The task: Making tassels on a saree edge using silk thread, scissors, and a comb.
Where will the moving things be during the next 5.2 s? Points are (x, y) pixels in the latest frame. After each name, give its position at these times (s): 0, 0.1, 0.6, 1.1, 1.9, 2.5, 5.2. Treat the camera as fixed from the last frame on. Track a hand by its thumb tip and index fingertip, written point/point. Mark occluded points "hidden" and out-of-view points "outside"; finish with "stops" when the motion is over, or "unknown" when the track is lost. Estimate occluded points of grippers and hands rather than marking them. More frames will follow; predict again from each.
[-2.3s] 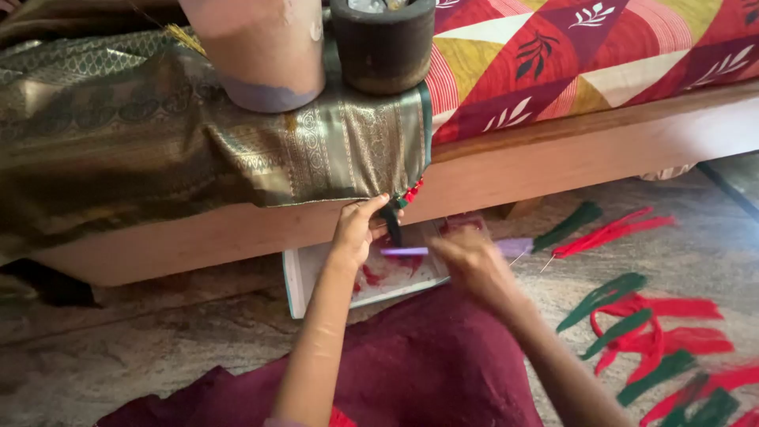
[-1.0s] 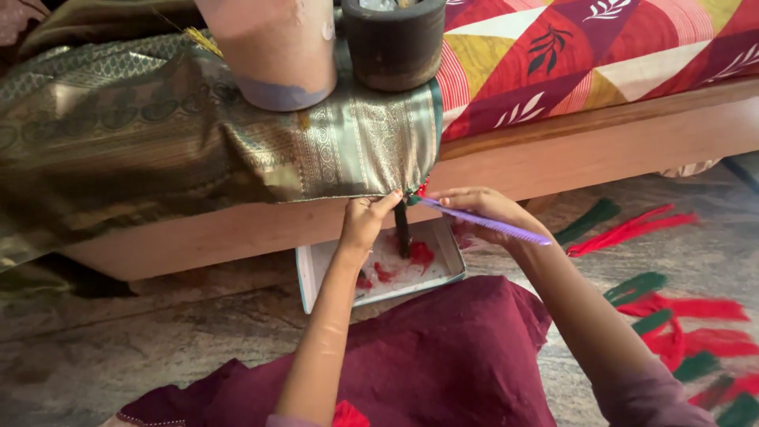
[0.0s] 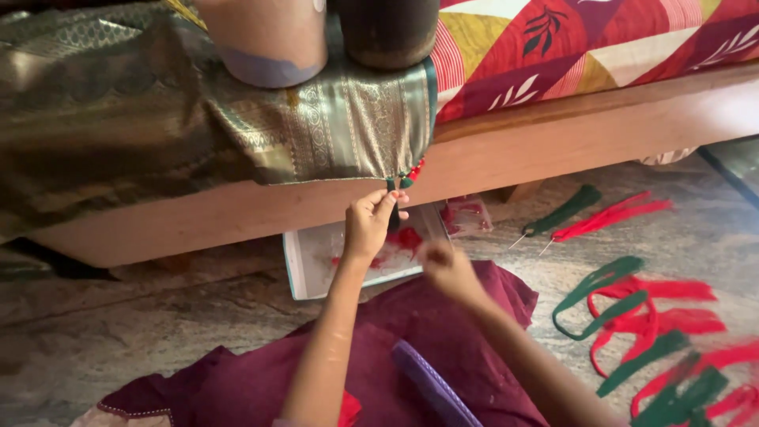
dark green silk thread bundle with needle: (394, 209) (395, 218) (397, 215) (396, 232) (403, 238) hidden (395, 222)
short gold thread: hidden hidden hidden hidden (321, 104) (337, 111) hidden
left hand: (392, 193)/(402, 192) (395, 196)/(406, 196) (393, 190)/(386, 183) (393, 177)/(400, 181) (397, 184)/(394, 200) (394, 184)/(392, 189) (396, 177)/(395, 183)
right hand: (421, 266)/(417, 257) (421, 212)/(409, 199) (396, 184)/(390, 188) (397, 189)/(387, 197) (322, 96)/(321, 90) (341, 107)/(338, 107) outside

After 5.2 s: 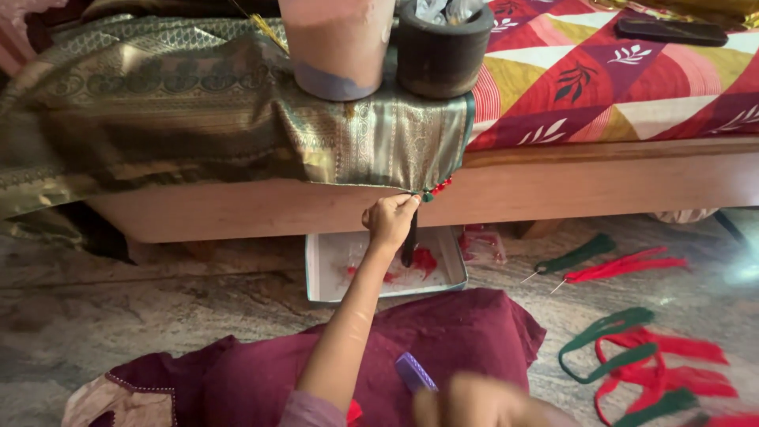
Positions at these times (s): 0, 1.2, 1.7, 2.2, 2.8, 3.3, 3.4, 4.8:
right hand: outside (522, 382)/(509, 380) (650, 367)/(637, 368) unknown

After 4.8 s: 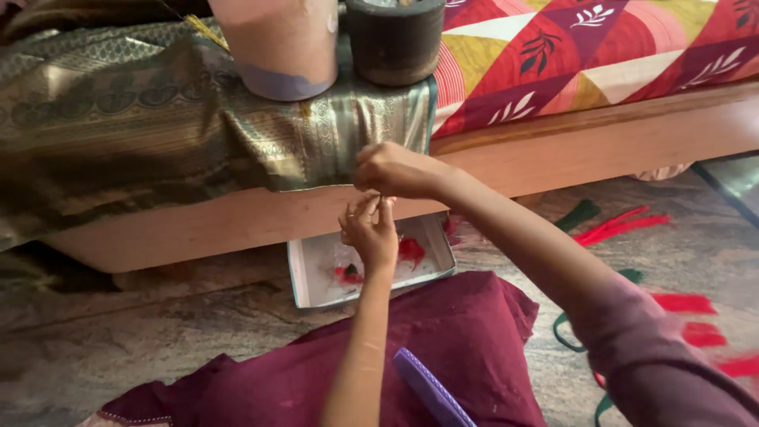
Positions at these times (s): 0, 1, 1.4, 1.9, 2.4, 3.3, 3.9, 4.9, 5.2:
short gold thread: hidden (394, 198) (389, 195) (387, 195) (386, 195) (379, 193) (397, 195) (399, 191) (397, 188)
right hand: (372, 192)/(370, 186) (398, 204)/(394, 192) (416, 203)/(403, 196) (376, 184)/(369, 181) (401, 204)/(391, 192) (403, 204)/(402, 195) (407, 190)/(400, 192) (407, 189)/(409, 184) (405, 194)/(402, 185)

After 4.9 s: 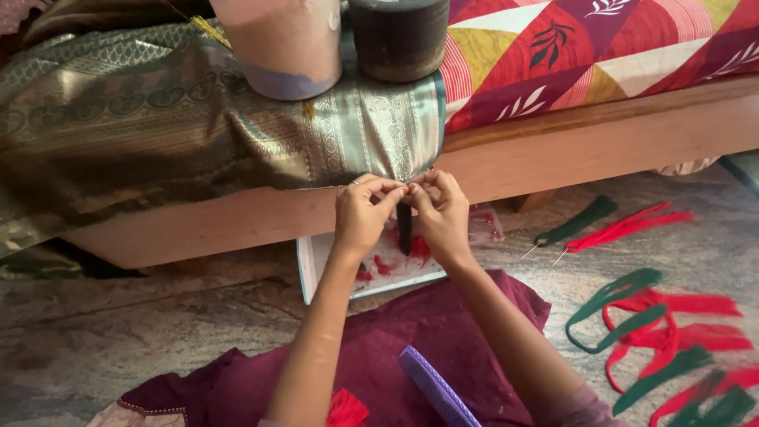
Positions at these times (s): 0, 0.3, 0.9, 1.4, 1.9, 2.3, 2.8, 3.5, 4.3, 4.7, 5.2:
left hand: (400, 189)/(401, 185) (401, 189)/(396, 190) (387, 184)/(387, 185) (404, 191)/(406, 187) (394, 185)/(391, 184) (394, 183)/(392, 182) (386, 179)/(385, 186) (402, 173)/(403, 187) (393, 194)/(394, 198) (381, 190)/(384, 193) (383, 187)/(385, 188)
right hand: (414, 186)/(416, 181) (412, 192)/(408, 183) (415, 196)/(417, 195) (414, 193)/(417, 192) (407, 187)/(406, 177) (413, 192)/(413, 185) (421, 181)/(422, 181) (415, 178)/(417, 178) (404, 214)/(404, 208) outside outside

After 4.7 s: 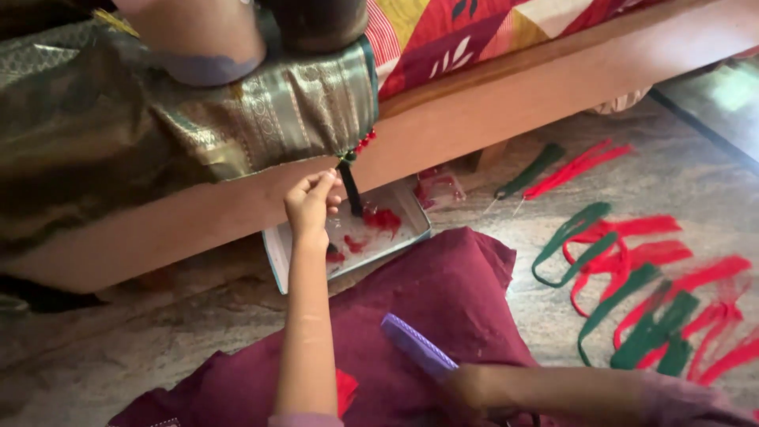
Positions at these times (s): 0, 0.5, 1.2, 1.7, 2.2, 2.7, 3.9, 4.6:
black-handled scissors: hidden (489, 407) (428, 224) (421, 218) (434, 223) (438, 228) (426, 168) (415, 170)
dark green silk thread bundle with needle: (351, 190) (351, 190) (351, 190) (351, 190) (351, 190) (351, 190) (350, 216) (347, 214)
left hand: (329, 173)/(332, 176) (330, 169)/(333, 170) (329, 171)/(336, 171) (330, 177)/(334, 179) (327, 179)/(317, 173) (343, 178)/(344, 171) (342, 183)/(357, 183) (340, 187)/(353, 186)
right hand: (423, 405)/(427, 400) (536, 425)/(518, 400) (450, 242)/(461, 254) (438, 239)/(448, 246) (457, 248)/(465, 256) (469, 253)/(480, 260) (467, 196)/(478, 166) (464, 192)/(462, 171)

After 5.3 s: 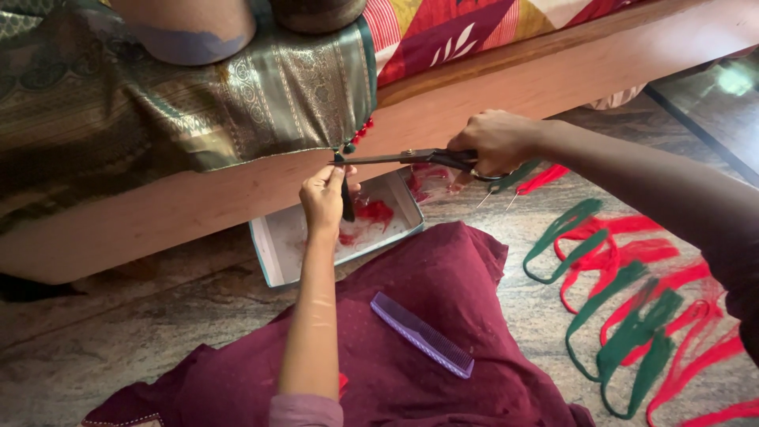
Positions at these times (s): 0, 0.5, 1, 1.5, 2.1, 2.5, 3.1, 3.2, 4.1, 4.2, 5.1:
black-handled scissors: (413, 157) (463, 210) (489, 390) (489, 390) (489, 390) (489, 390) (489, 390) (489, 390) (489, 390) (489, 390) hidden
dark green silk thread bundle with needle: (346, 197) (344, 210) (346, 199) (393, 267) (420, 285) (420, 285) (420, 285) (420, 285) (426, 286) (423, 283) (357, 206)
left hand: (339, 165)/(351, 166) (328, 171)/(339, 170) (332, 174)/(346, 177) (309, 203)/(315, 204) (310, 155)/(318, 152) (340, 163)/(346, 160) (322, 159)/(329, 158) (321, 153)/(330, 150) (345, 156)/(349, 159) (335, 156)/(340, 161) (333, 164)/(339, 174)
right hand: (460, 187)/(471, 167) (468, 245)/(472, 228) (436, 332)/(432, 320) (420, 283)/(433, 296) (384, 192)/(379, 187) (373, 143)/(367, 145) (376, 164)/(377, 158) (383, 163)/(380, 159) (462, 311)/(461, 316) (454, 311)/(456, 312) (353, 179)/(351, 176)

